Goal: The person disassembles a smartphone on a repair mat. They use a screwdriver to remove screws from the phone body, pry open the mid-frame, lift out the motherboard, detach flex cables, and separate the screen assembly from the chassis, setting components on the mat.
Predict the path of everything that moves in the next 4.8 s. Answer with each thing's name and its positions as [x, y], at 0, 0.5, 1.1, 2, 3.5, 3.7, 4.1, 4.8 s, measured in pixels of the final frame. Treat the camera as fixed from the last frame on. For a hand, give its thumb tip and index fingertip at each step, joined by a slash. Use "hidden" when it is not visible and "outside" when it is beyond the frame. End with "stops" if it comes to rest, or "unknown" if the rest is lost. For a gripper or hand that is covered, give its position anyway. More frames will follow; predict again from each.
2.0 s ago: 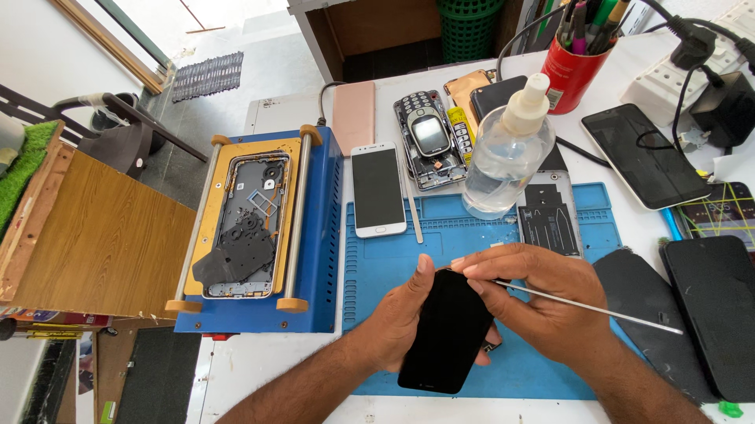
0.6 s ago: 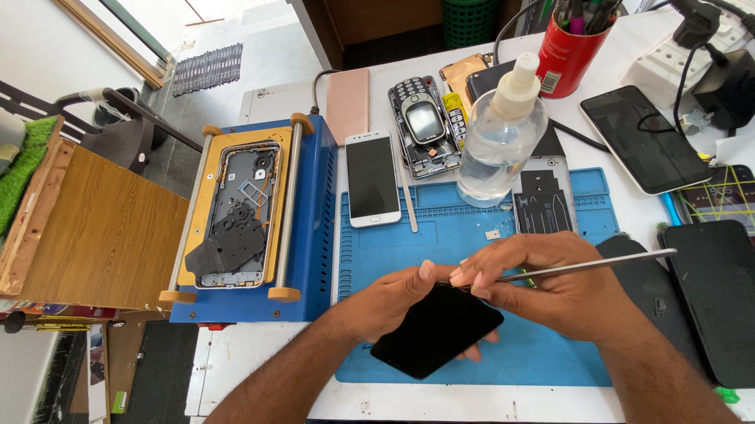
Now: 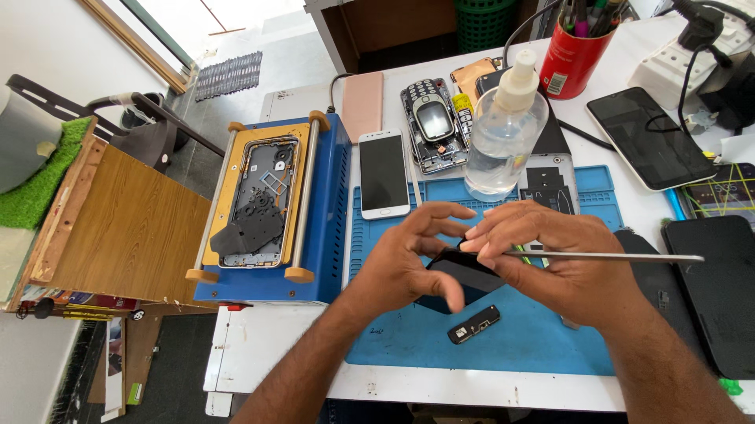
smartphone screen assembly (black front, silver back): [460, 280] [477, 281] [471, 290] [441, 298] [433, 298] [436, 302] [424, 315] [425, 281]
black smartphone chassis frame: [462, 277] [482, 276] [482, 287] [448, 296] [443, 294] [445, 297] [432, 314] [436, 280]
long flat metal pry tool: [596, 257] [611, 261] [617, 277] [559, 371] [582, 351] [582, 358] [576, 395] [631, 250]
left hand: [465, 304]/[462, 209] [497, 307]/[457, 241] [500, 328]/[457, 256] [476, 325]/[414, 279] [459, 373]/[433, 297] [467, 375]/[431, 300] [459, 385]/[415, 319] [449, 288]/[420, 264]
right hand: [488, 265]/[489, 253] [501, 265]/[498, 253] [497, 285]/[499, 276] [496, 345]/[499, 329] [472, 328]/[478, 316] [478, 331]/[484, 317] [489, 356]/[496, 344] [618, 271]/[638, 251]

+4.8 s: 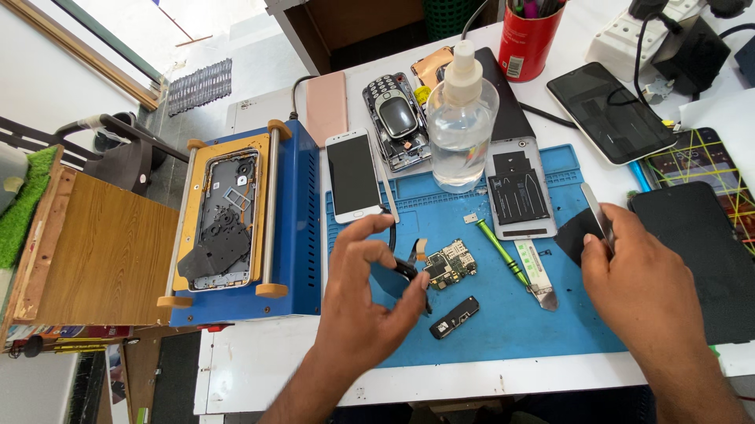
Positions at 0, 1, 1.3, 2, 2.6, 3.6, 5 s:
smartphone screen assembly (black front, silver back): [396, 276] [406, 224] [437, 244] [447, 219] [446, 224] [422, 218] [418, 211]
black smartphone chassis frame: [407, 273] [386, 237] [434, 252] [447, 225] [442, 230] [426, 227] [423, 221]
long flat metal pry tool: [599, 221] [580, 232] stops
left hand: [422, 279]/[390, 259] [367, 185]/[398, 205] [399, 201]/[433, 216] [462, 291]/[438, 181] [465, 309]/[438, 183] [433, 281]/[417, 174] [415, 279]/[427, 183]
right hand: [590, 243]/[609, 221] [444, 319]/[413, 214] [436, 295]/[437, 206] [449, 256]/[459, 167] [458, 263]/[463, 163] [465, 250]/[475, 140] [464, 250]/[485, 147]

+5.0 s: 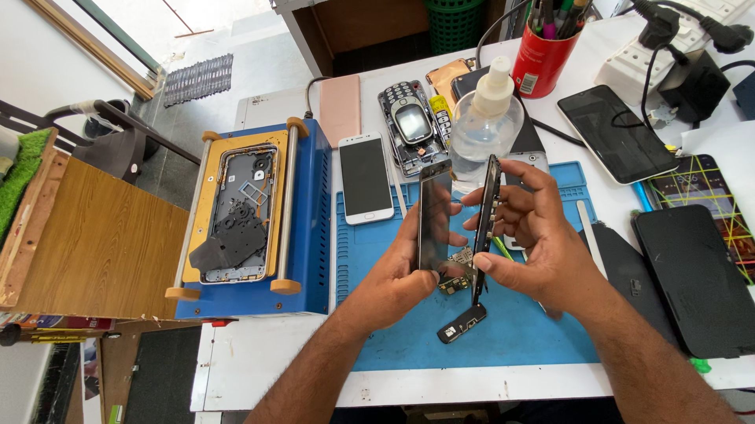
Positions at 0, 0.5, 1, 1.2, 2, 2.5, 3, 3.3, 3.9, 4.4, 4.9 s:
smartphone screen assembly (black front, silver back): [434, 219] [420, 213] [409, 212] [384, 203] [399, 208] [425, 220] [452, 236] [521, 204] [562, 182] [529, 183] [529, 183]
black smartphone chassis frame: [485, 231] [514, 207] [531, 205] [479, 250] [441, 237] [440, 268] [440, 268] [428, 263] [395, 269] [415, 287] [394, 260]
left hand: [429, 285]/[443, 193] [427, 273]/[433, 187] [409, 257]/[418, 181] [387, 225]/[390, 171] [398, 210]/[410, 197] [419, 216]/[436, 209] [448, 237]/[466, 236] [436, 234]/[454, 214] [416, 217]/[426, 192] [383, 204]/[454, 192] [363, 201]/[407, 170]
right hand: [478, 260]/[502, 162] [505, 239]/[542, 143] [529, 229]/[550, 134] [489, 264]/[479, 179] [454, 273]/[458, 204] [470, 227]/[470, 200] [492, 216]/[496, 207] [581, 169]/[575, 173] [602, 160]/[626, 130] [573, 161]/[597, 127] [563, 164]/[577, 131]

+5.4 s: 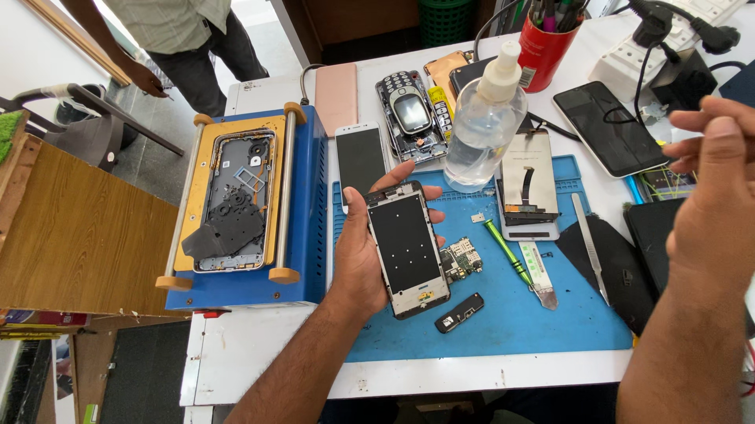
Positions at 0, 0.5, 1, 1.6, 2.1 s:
black smartphone chassis frame: [407, 250] [413, 250] [387, 249] [338, 321] [419, 312]
long flat metal pry tool: [590, 245] [590, 245] [585, 233] [572, 254] [569, 250]
left hand: [346, 188]/[410, 163] [364, 192]/[424, 177] [347, 184]/[407, 164] [321, 219]/[378, 248] [429, 225]/[502, 276]
right hand: [712, 130]/[701, 116] [648, 227]/[653, 224] [591, 259]/[604, 271] [587, 270]/[598, 280] [563, 272]/[570, 270]

